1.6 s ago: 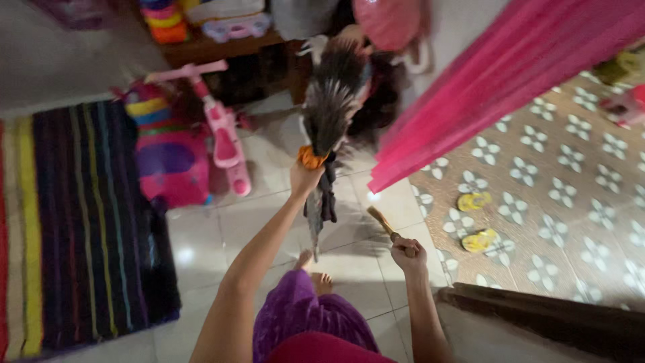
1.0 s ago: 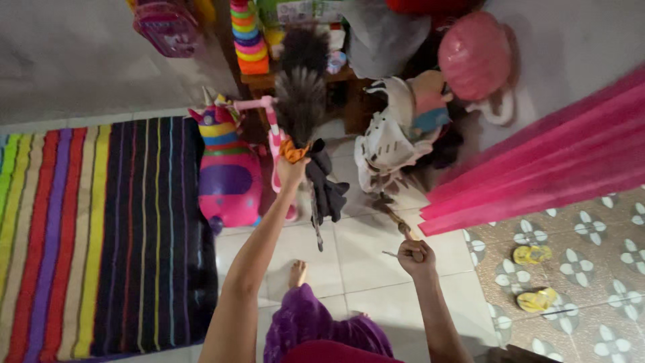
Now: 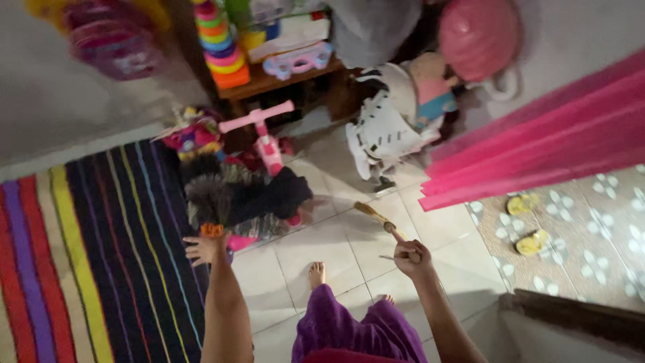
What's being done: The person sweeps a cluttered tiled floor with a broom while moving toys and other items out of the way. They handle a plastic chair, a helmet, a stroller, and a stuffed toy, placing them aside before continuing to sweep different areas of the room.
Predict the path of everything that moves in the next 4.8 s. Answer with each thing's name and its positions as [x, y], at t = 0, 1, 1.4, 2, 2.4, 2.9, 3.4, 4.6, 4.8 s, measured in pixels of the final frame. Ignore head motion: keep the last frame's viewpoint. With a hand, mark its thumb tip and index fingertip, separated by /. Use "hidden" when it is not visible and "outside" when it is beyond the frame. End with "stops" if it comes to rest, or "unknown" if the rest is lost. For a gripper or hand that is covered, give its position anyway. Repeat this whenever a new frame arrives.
straw broom with red handle: [389, 227] [411, 202] [416, 188] [420, 173] [418, 168] [403, 163] stops
pink animal-face balloon on a stick: [479, 36] [479, 36] [479, 36] [484, 32] [484, 24] outside [449, 14] outside outside
left hand: [231, 228]/[178, 237] [413, 140]/[398, 129] [446, 112]/[453, 112] [464, 63]/[450, 69] [459, 54]/[453, 56] [524, 13]/[521, 15] outside [383, 8]/outside outside
right hand: [413, 238]/[420, 246] [484, 154]/[484, 155] [501, 156]/[502, 156] [523, 115]/[504, 119] [521, 87]/[518, 95] [473, 92]/[484, 89] [443, 57]/[442, 50] outside outside

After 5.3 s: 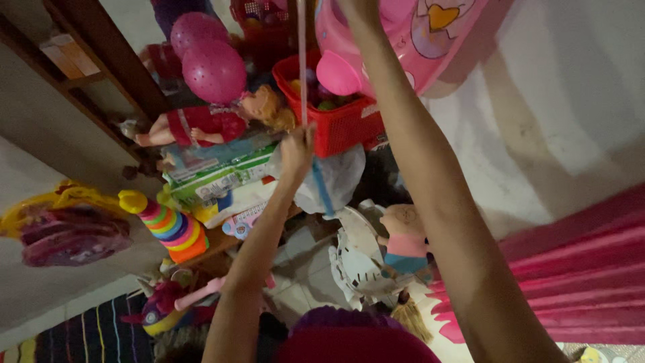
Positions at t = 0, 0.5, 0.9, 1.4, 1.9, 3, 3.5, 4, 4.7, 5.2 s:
pink animal-face balloon on a stick: [303, 61] [324, 16] [334, 28] [316, 15] [306, 21] [286, 209] stops
pink and blue plush toy: [406, 241] [406, 241] [406, 241] [406, 241] [406, 241] [406, 241] [419, 264] [400, 249] [322, 43] [312, 57]
left hand: [313, 125]/[309, 138] [335, 24]/[330, 46] outside [318, 36]/[316, 32] [313, 45]/[307, 37] [386, 236]/[364, 227] [438, 289]/[416, 266] [398, 263]/[387, 257] [313, 74]/[297, 71] [364, 177]/[363, 171]
right hand: [311, 13]/[313, 8] [328, 91]/[327, 83] [331, 49]/[335, 48] [322, 85]/[324, 82] [355, 110]/[360, 99] [448, 237]/[451, 217] [426, 249]/[437, 225] [413, 223]/[422, 196] [410, 127]/[403, 120] [431, 171]/[425, 168]

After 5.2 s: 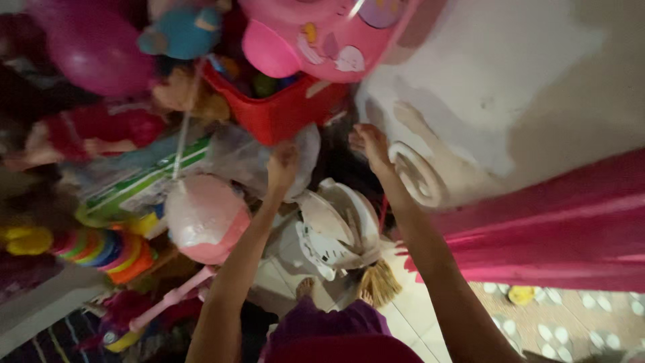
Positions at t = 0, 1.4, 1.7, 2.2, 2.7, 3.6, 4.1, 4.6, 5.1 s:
straw broom with red handle: [379, 257] [422, 276] [423, 289] [422, 301] [411, 312] [371, 249] [362, 241] [373, 274] [369, 251]
white folded stroller: [341, 227] [374, 223] [359, 233] [306, 280] [286, 330] [306, 326] [296, 326] [277, 334] [290, 338]
left hand: [293, 154]/[291, 146] [450, 187]/[445, 185] [432, 201]/[425, 202] [349, 240]/[337, 241] [338, 294]/[328, 291] [362, 342]/[348, 332] [345, 322]/[335, 316] [311, 330]/[301, 321] [331, 332]/[319, 324]
right hand: [363, 128]/[357, 126] [465, 281]/[462, 278] [470, 297]/[473, 298] [465, 307]/[472, 308] [473, 315]/[482, 314] [402, 292]/[402, 291] [417, 274]/[412, 275] [413, 304]/[413, 302] [390, 277]/[394, 277]

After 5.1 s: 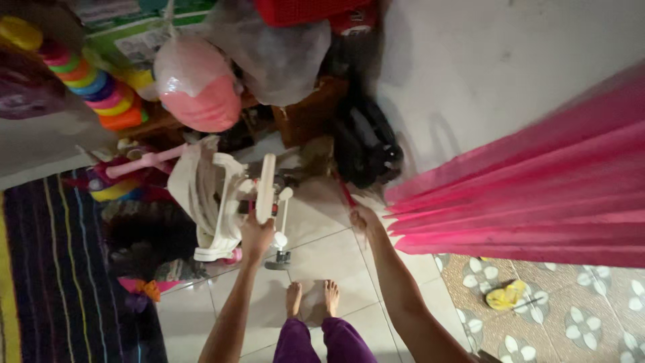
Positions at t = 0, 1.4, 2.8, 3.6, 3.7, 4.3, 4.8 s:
straw broom with red handle: [337, 176] [309, 231] [325, 200] [310, 184] [319, 181] [386, 204] [394, 176]
white folded stroller: [230, 205] [201, 203] [197, 199] [216, 188] stops
left hand: [270, 220]/[264, 212] [230, 193]/[226, 188] [210, 190]/[194, 178] [282, 190]/[273, 173] [300, 193]/[292, 174] [369, 154]/[369, 155] [393, 130]/[391, 133]
right hand: [348, 206]/[352, 206] [373, 322]/[369, 298] [341, 236]/[342, 238] [347, 247]/[343, 236] [343, 230]/[339, 223] [428, 186]/[413, 198] [435, 134]/[423, 141]

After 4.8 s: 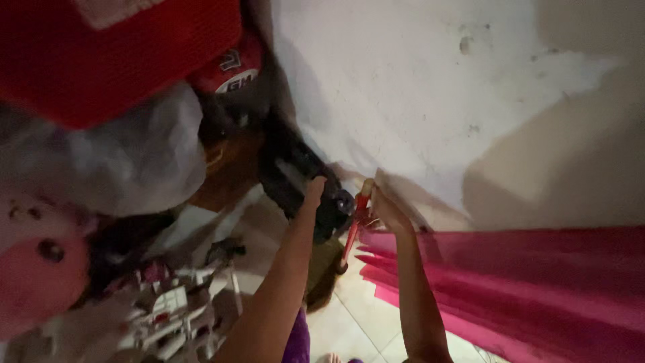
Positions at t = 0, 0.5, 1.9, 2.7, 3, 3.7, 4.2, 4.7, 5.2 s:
straw broom with red handle: [345, 260] [341, 264] [376, 226] [303, 157] [320, 185] [312, 208] [297, 193] [339, 286] [291, 265]
black folded stroller: [305, 187] [305, 192] [262, 335] [291, 297] [290, 301] [279, 317] [269, 329] [269, 337] outside
left hand: [326, 178]/[326, 180] [320, 171]/[324, 173] [276, 335]/[280, 351] [302, 302]/[309, 312] [302, 301]/[308, 314] [288, 329]/[292, 339] [276, 337]/[281, 347] [273, 349]/[276, 359] outside
right hand: [374, 189]/[364, 199] [364, 195]/[351, 206] [455, 316]/[447, 316] [338, 185]/[326, 172] [347, 203]/[341, 200] [344, 224]/[337, 220] [312, 199]/[314, 206] [388, 321]/[373, 319] [334, 294]/[324, 286]

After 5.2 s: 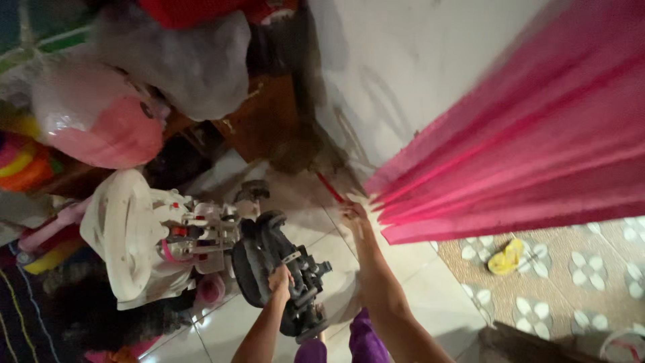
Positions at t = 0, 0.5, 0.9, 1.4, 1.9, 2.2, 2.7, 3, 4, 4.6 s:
straw broom with red handle: [319, 174] [365, 224] [334, 159] [355, 214] [337, 215] [363, 228] [382, 223] [464, 261] [400, 274] [479, 286]
black folded stroller: [279, 274] [276, 267] [286, 273] [284, 279] [276, 277] [282, 282] [303, 289] [320, 312] outside outside
left hand: [286, 265]/[290, 274] [286, 261]/[291, 270] [292, 273]/[295, 280] [293, 273]/[294, 276] [287, 278]/[290, 286] [290, 276]/[293, 285] [307, 284]/[304, 297] [329, 298]/[331, 308] [321, 362]/outside outside
right hand: [352, 201]/[344, 195] [422, 303]/[417, 303] [359, 195]/[360, 202] [392, 271]/[392, 276] [375, 244]/[373, 246] [397, 281]/[400, 285] [414, 256]/[416, 265] [493, 301]/[492, 295] [442, 301]/[439, 301] outside

